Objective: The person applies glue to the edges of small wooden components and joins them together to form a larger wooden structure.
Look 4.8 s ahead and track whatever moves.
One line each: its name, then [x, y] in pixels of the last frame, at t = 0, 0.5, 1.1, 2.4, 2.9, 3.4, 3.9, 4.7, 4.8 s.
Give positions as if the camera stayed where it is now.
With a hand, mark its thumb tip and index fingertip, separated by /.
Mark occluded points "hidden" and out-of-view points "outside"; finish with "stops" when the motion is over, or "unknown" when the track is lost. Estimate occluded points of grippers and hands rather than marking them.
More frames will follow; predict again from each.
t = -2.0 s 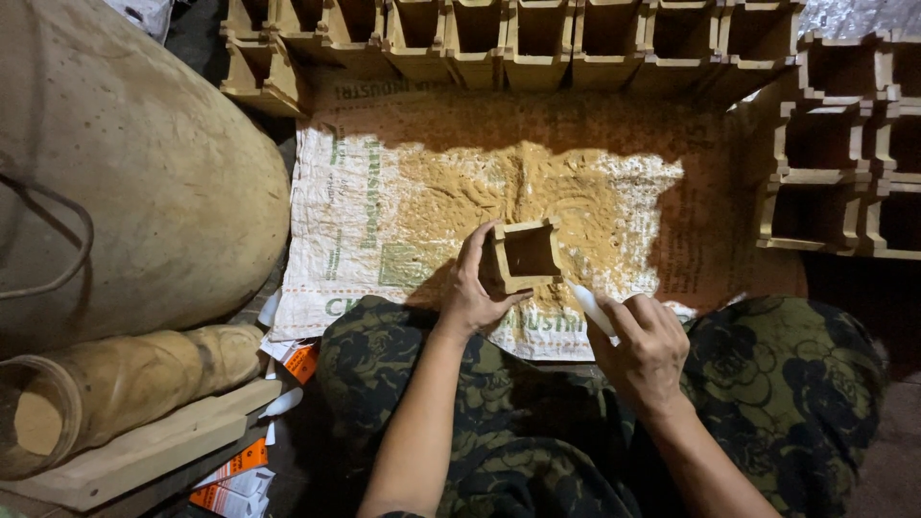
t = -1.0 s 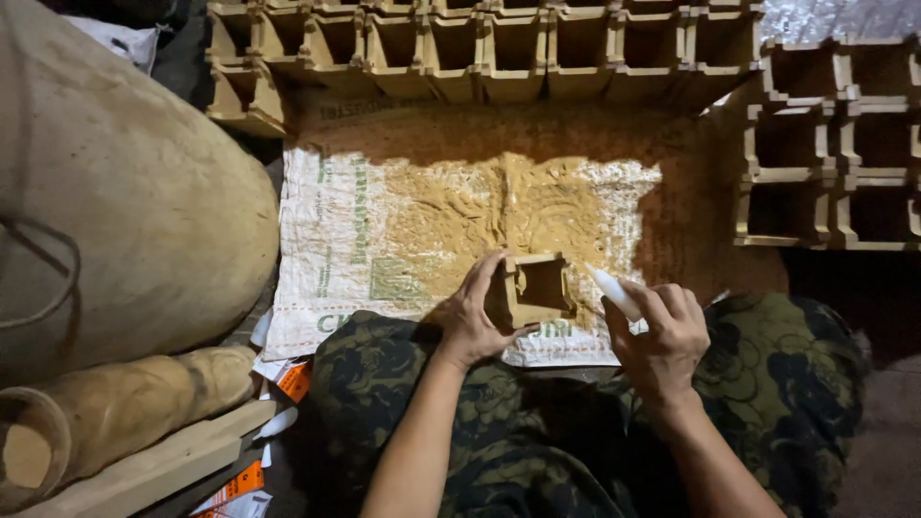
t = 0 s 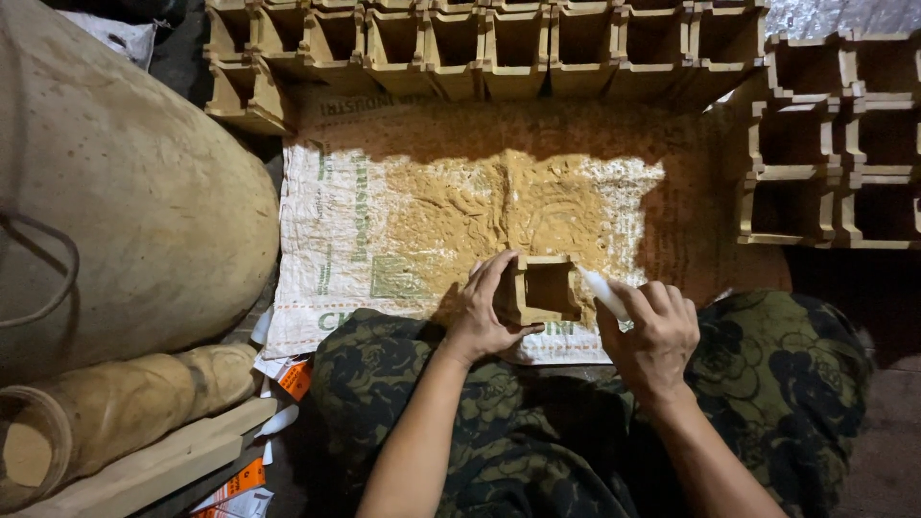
square wooden pot: [543, 289] [544, 289] [541, 288] [541, 283] [527, 279] [514, 266] stops
small white glue bottle: [606, 296] [607, 296] [588, 294] [564, 286] [601, 294] [584, 302] [549, 320] stops
left hand: [543, 330]/[515, 253] [543, 330]/[515, 252] [532, 321]/[519, 250] [523, 314]/[521, 251] [536, 305]/[496, 245] [533, 297]/[484, 235] [530, 303]/[481, 238] [528, 303]/[490, 239] [528, 302]/[491, 238]
right hand: [613, 297]/[613, 291] [608, 298]/[615, 293] [592, 294]/[591, 287] [576, 287]/[573, 281] [594, 308]/[607, 286] [580, 307]/[588, 293] [548, 319]/[554, 310] [556, 321]/[548, 314] [553, 323]/[546, 314]

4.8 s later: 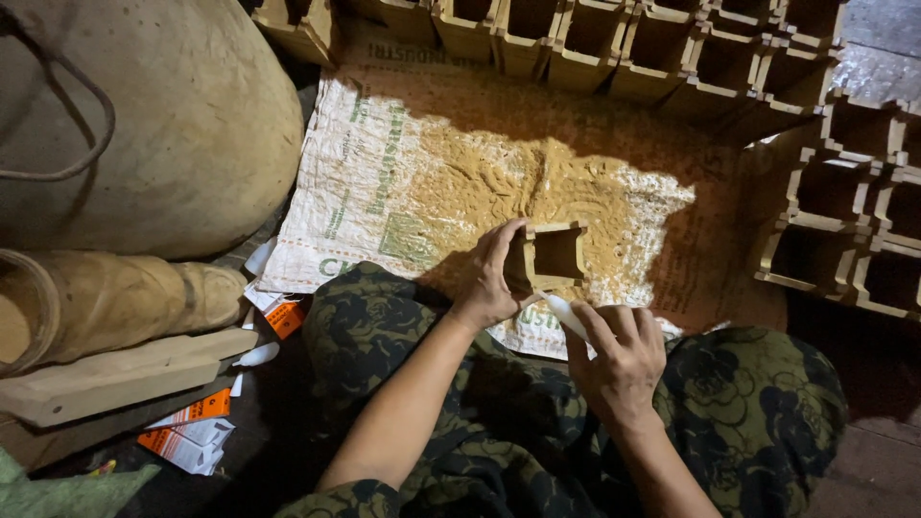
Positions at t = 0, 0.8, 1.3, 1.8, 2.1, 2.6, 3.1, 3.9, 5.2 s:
square wooden pot: [550, 256] [552, 256] [518, 234] [459, 200] [428, 188] [381, 153] [342, 48] [377, 42] [377, 42]
small white glue bottle: [570, 315] [574, 314] [645, 289] [631, 291] [635, 289] [627, 298] [629, 301] [662, 299] [671, 309]
left hand: [545, 292]/[525, 221] [548, 294]/[527, 220] [535, 274]/[485, 202] [414, 237]/[411, 211] [461, 207]/[388, 168] [416, 174]/[348, 135] [376, 78]/[300, 70] [418, 130]/[354, 108] [467, 291]/[447, 263]
right hand: [575, 316]/[574, 305] [579, 320]/[579, 309] [631, 296]/[645, 286] [615, 296]/[627, 292] [618, 297]/[633, 287] [617, 305]/[631, 301] [617, 309]/[634, 305] [643, 320]/[659, 302] outside

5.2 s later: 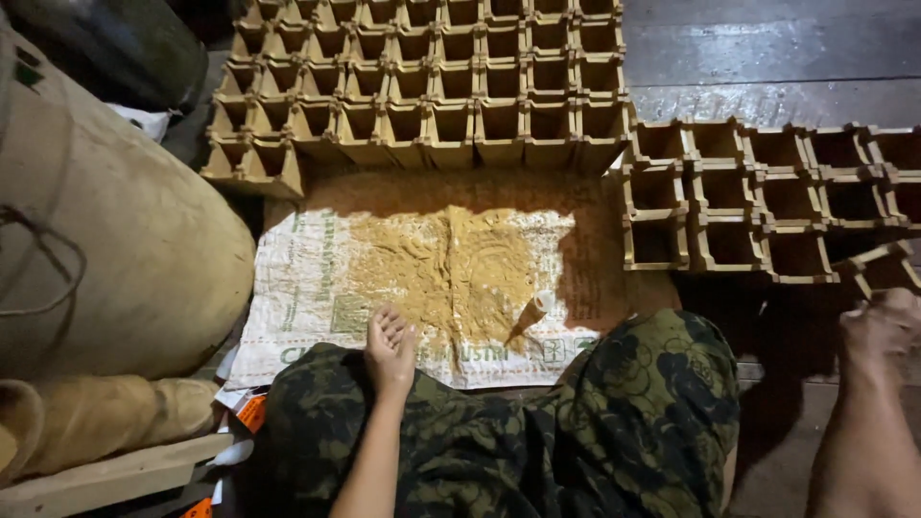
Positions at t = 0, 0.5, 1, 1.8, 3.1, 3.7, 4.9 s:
square wooden pot: [882, 272] [866, 299] [491, 318] [381, 316] [469, 290] [473, 287] [480, 284]
left hand: [409, 326]/[389, 308] [520, 337]/[507, 299] [486, 352]/[475, 335] [364, 319]/[351, 318] [452, 306]/[426, 288] [459, 293]/[438, 275] [487, 300]/[455, 304]
right hand: [862, 307]/[861, 313] [865, 362]/[859, 347] [734, 303]/[740, 281] [780, 326]/[792, 319] [508, 272]/[509, 267] [506, 276]/[506, 270] [509, 272]/[515, 262]

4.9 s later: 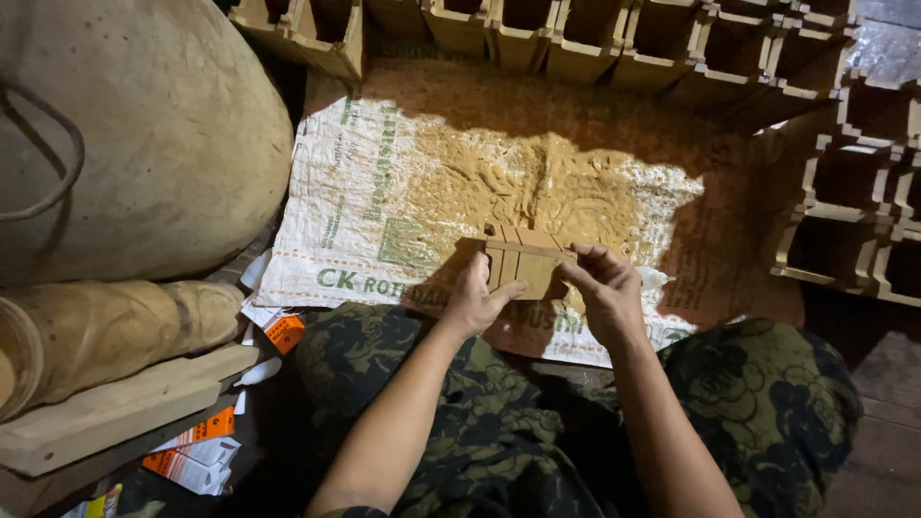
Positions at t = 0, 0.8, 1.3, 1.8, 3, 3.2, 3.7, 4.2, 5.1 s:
square wooden pot: [524, 263] [529, 264] [526, 262] [523, 264] [483, 242] [506, 251] [519, 261] stops
left hand: [529, 286]/[487, 280] [532, 287]/[495, 283] [530, 285]/[493, 282] [531, 282]/[492, 282] [481, 264]/[458, 255] [504, 282]/[476, 260] [522, 295]/[493, 268] [524, 292]/[497, 267] [524, 284]/[486, 271]
right hand: [566, 262]/[575, 249] [570, 265]/[579, 249] [551, 289]/[576, 254] [543, 286]/[567, 251] [584, 278]/[564, 265] [574, 284]/[570, 279] [553, 263]/[562, 257] [556, 253]/[567, 243] [582, 237]/[585, 229]

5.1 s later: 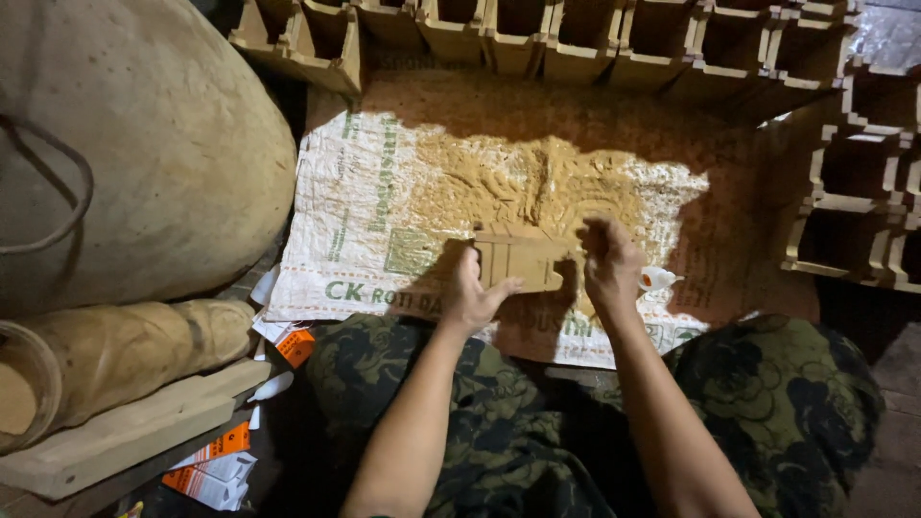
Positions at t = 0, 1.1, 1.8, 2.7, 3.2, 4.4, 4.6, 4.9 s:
square wooden pot: [520, 260] [522, 265] [519, 263] [495, 247] [523, 264] [486, 239] [494, 243] [528, 262]
left hand: [522, 282]/[484, 271] [516, 294]/[495, 280] [521, 298]/[499, 283] [501, 278]/[450, 248] [521, 294]/[498, 278] [492, 262]/[468, 251] [489, 271]/[465, 256] [526, 281]/[494, 272]
right hand: [579, 232]/[581, 224] [551, 260]/[547, 255] [538, 254]/[549, 241] [585, 283]/[569, 269] [557, 254]/[558, 250] [588, 250]/[585, 244] [583, 280]/[569, 269] [591, 256]/[589, 259]

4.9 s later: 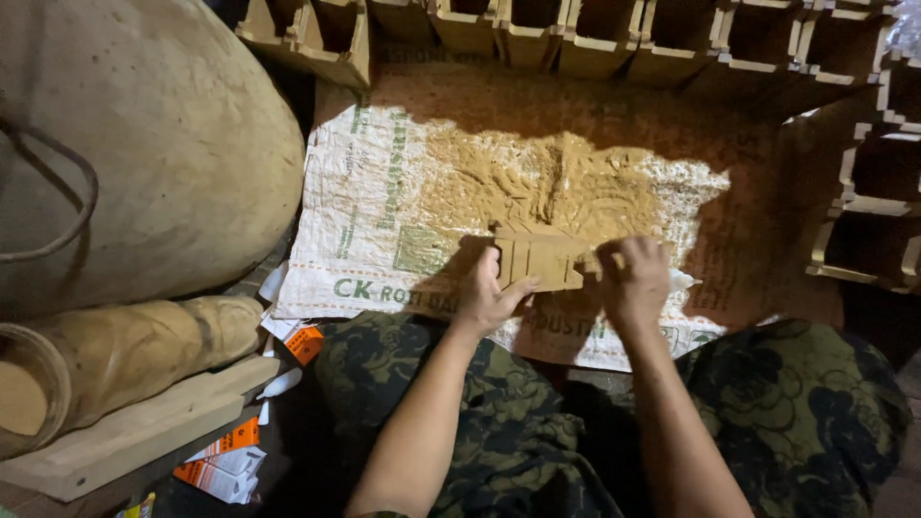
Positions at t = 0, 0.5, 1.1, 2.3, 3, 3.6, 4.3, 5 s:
square wooden pot: [540, 259] [520, 258] [523, 261] [537, 263] [532, 264] stops
left hand: [537, 278]/[505, 268] [531, 290]/[518, 269] [512, 295]/[506, 280] [538, 287]/[503, 284] [516, 304]/[505, 294] [531, 290]/[501, 286] [524, 285]/[494, 277] [521, 290]/[501, 276]
right hand: [604, 253]/[602, 256] [531, 236]/[532, 229] [530, 230]/[538, 224] [578, 238]/[589, 223] [538, 238]/[553, 217] [577, 250]/[589, 242] [597, 284]/[593, 275] [576, 252]/[588, 244]

